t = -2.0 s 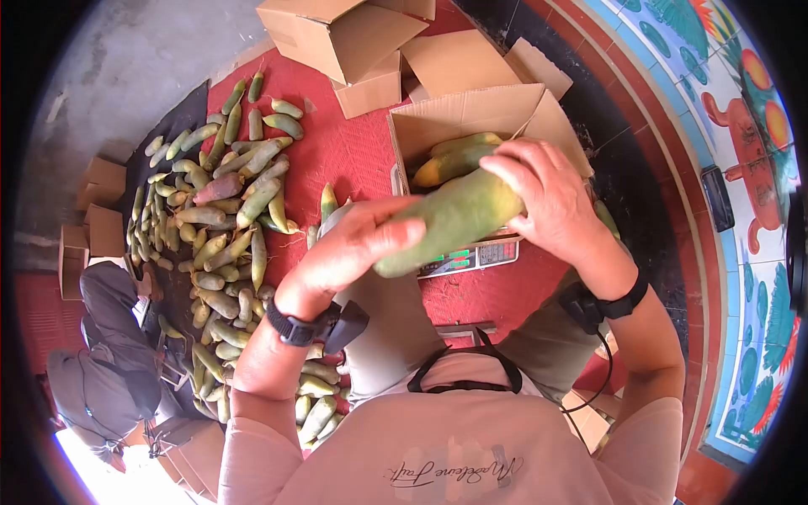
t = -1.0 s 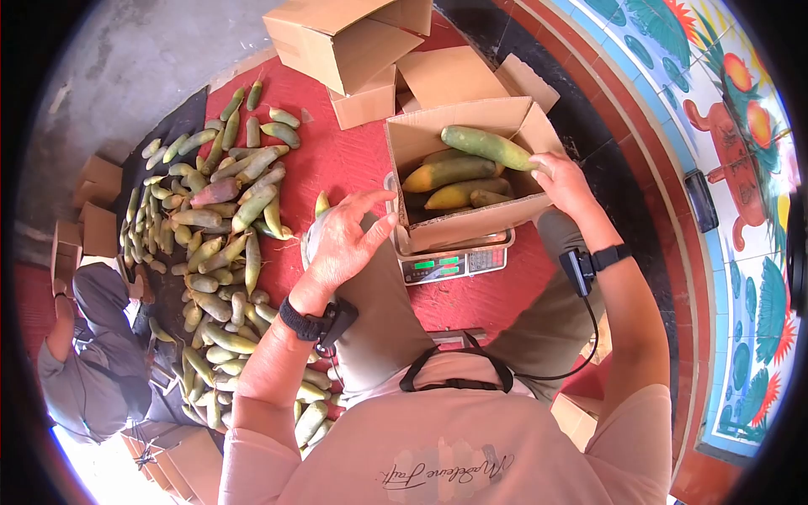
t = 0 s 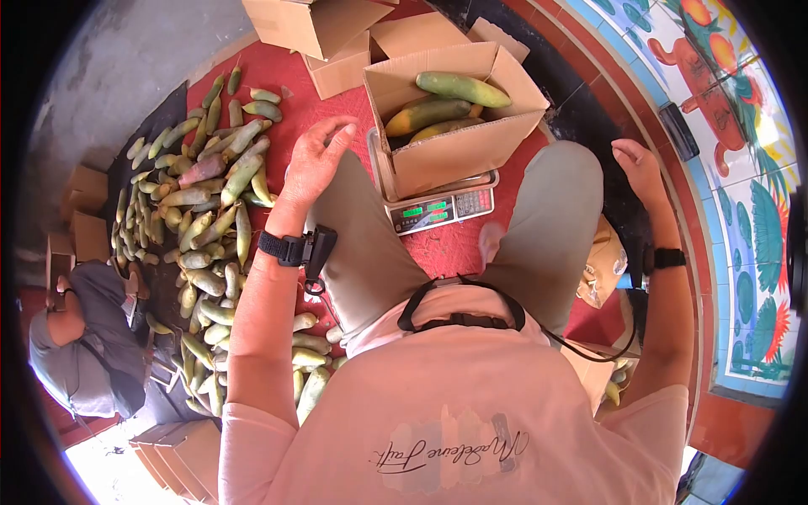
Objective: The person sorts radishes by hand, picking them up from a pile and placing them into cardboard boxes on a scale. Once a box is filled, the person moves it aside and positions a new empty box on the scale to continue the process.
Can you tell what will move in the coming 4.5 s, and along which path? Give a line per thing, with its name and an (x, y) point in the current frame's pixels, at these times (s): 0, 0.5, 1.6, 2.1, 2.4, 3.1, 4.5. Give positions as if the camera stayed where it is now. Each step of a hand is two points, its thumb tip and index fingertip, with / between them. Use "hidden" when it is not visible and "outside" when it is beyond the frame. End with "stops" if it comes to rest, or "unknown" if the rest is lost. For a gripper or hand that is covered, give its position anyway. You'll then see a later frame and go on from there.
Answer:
green radish with yellow tip: (306, 163) (306, 163) (315, 195) (294, 120) (437, 125) (464, 114) (460, 109)
left hand: (352, 129)/(356, 123) (241, 205)/(248, 204) (324, 194)/(308, 199) (302, 137)/(288, 118) (402, 122)/(414, 71) (390, 123)/(380, 102) (398, 101)/(396, 100)
right hand: (617, 152)/(615, 144) (589, 128)/(586, 124) (569, 120)/(569, 121) (546, 110)/(545, 97) (488, 113)/(472, 57) (507, 103)/(497, 82) (595, 146)/(600, 142)

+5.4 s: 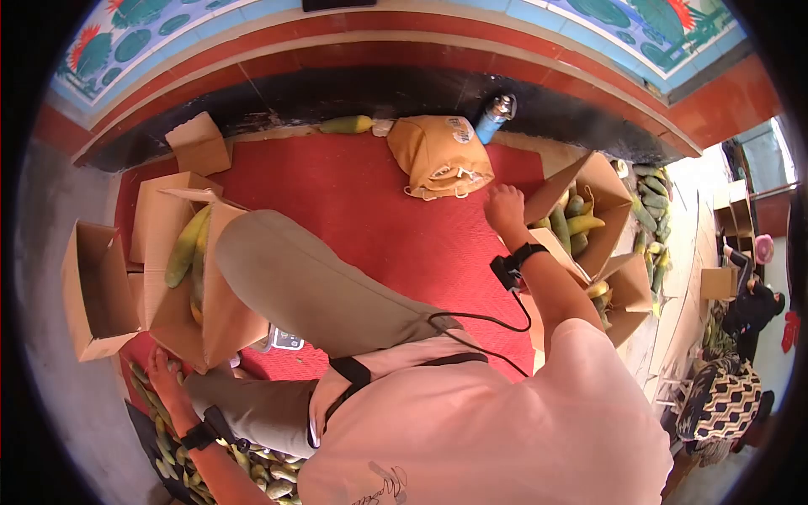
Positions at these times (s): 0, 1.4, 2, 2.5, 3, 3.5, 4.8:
cardboard box partly filled with radishes: (603, 306) (597, 305) (592, 302) (590, 327) (578, 282) stops
left hand: (157, 353)/(156, 344) (167, 353)/(164, 344) (164, 348)/(163, 344) (165, 354)/(164, 347) (167, 362)/(165, 355) (167, 363)/(167, 358) (183, 343)/(194, 351)
right hand: (488, 199)/(491, 195) (531, 301)/(531, 295) (537, 321)/(539, 313) (549, 378)/(550, 376) (503, 243)/(504, 238) (521, 257)/(523, 253) (195, 202)/(203, 193)

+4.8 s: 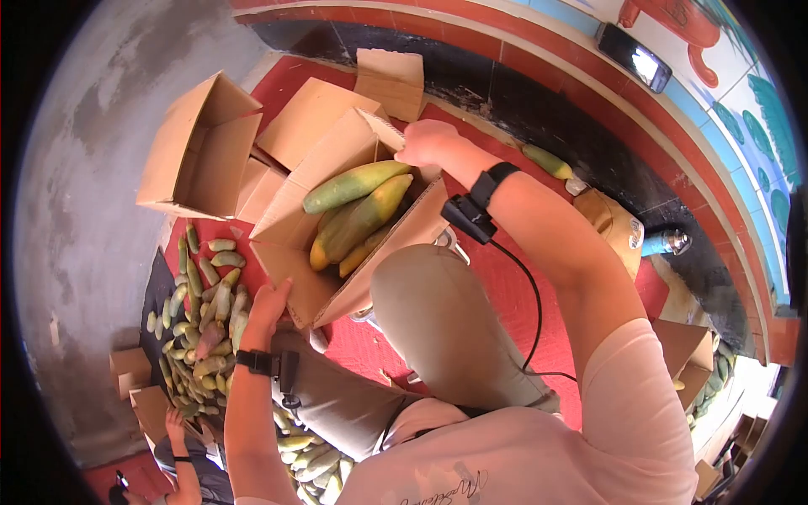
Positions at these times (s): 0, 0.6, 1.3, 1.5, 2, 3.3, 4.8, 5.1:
cardboard box of large radishes: (347, 221) (368, 209) (641, 270) (650, 306) (618, 341) (588, 342) (319, 488) (319, 488)
left hand: (289, 278)/(294, 289) (278, 269)/(282, 274) (517, 227)/(497, 231) (558, 270)/(539, 272) (605, 264)/(580, 268) (294, 339)/(278, 323) (282, 355)/(270, 345) (273, 358)/(265, 352)
right hand: (405, 155)/(414, 149) (444, 151)/(443, 148) (666, 282)/(667, 284) (672, 326)/(673, 328) (656, 352)/(660, 354) (529, 248)/(534, 246) (523, 203)/(527, 199) (370, 184)/(370, 176)

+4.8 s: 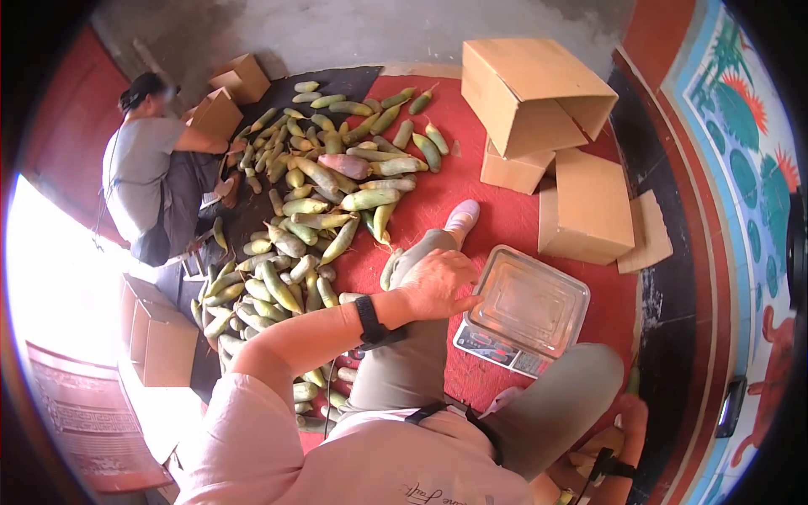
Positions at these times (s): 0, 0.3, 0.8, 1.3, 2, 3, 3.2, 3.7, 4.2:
empty cardboard box: (534, 96) (534, 96) (534, 96) (532, 94) (558, 150) (565, 281) (558, 280) (556, 286) (550, 285)
left hand: (475, 300)/(474, 281) (472, 294)/(469, 282) (475, 293)/(471, 284) (471, 287)/(467, 274) (465, 283)/(462, 271) (473, 281)/(468, 278) (477, 282)/(472, 280) (476, 287)/(472, 283) (298, 315)/(295, 314)
right hand: (624, 400)/(625, 400) (641, 315)/(640, 308) (572, 185)/(567, 187) (544, 85)/(536, 93) (605, 134)/(602, 135) (604, 345)/(605, 332) (597, 347)/(597, 335) (618, 351)/(627, 327) (633, 369)/(644, 352)

